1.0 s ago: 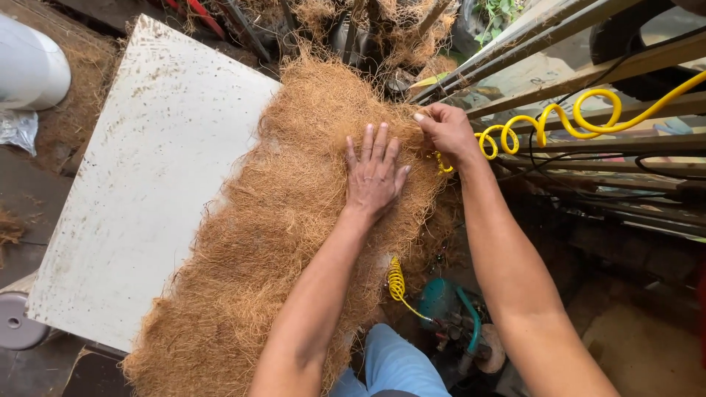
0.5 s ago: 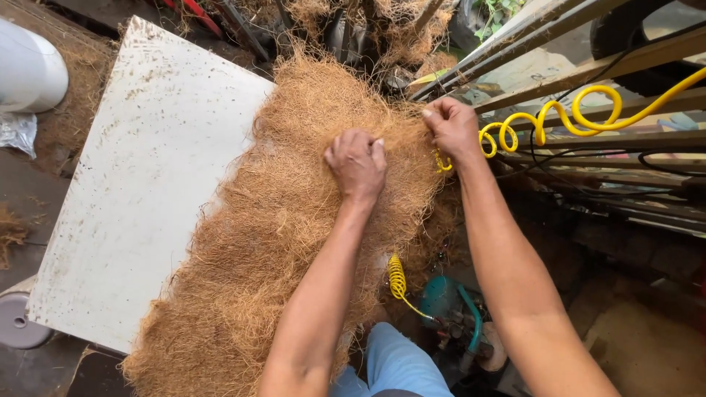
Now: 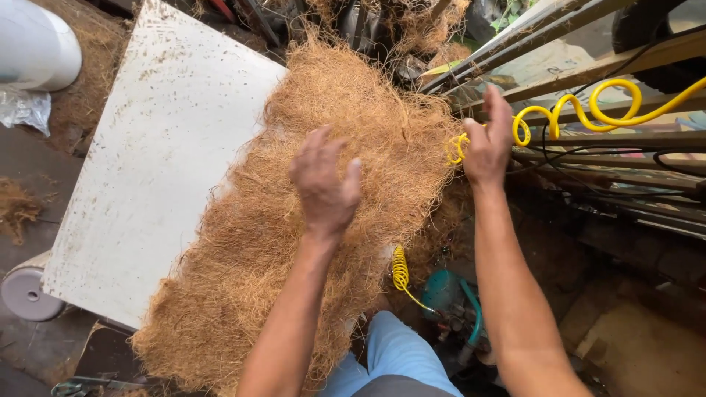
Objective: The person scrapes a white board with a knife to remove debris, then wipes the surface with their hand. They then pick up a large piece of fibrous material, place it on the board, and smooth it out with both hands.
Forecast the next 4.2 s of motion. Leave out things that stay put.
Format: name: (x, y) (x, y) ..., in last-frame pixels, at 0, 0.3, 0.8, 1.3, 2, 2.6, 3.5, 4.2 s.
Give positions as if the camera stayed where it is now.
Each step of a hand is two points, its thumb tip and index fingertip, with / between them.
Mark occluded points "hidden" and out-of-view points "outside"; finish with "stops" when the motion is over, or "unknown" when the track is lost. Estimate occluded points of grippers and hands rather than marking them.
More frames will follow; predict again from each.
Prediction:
brown coconut fiber mat: (302, 212) (302, 224) (296, 229) (298, 225) (296, 229) (299, 235) stops
left hand: (353, 161)/(346, 144) (357, 184)/(336, 175) (353, 172)/(339, 155) (326, 164)/(318, 153) (314, 187)/(292, 172) (286, 176)/(286, 179) (317, 142)/(312, 145) (366, 179)/(348, 140)
right hand: (469, 123)/(484, 92) (376, 194)/(380, 193) (393, 177)/(392, 178) (381, 167)/(384, 168) (417, 185)/(424, 184) (371, 211)/(374, 209) (392, 202)/(390, 201) (383, 167)/(384, 161)

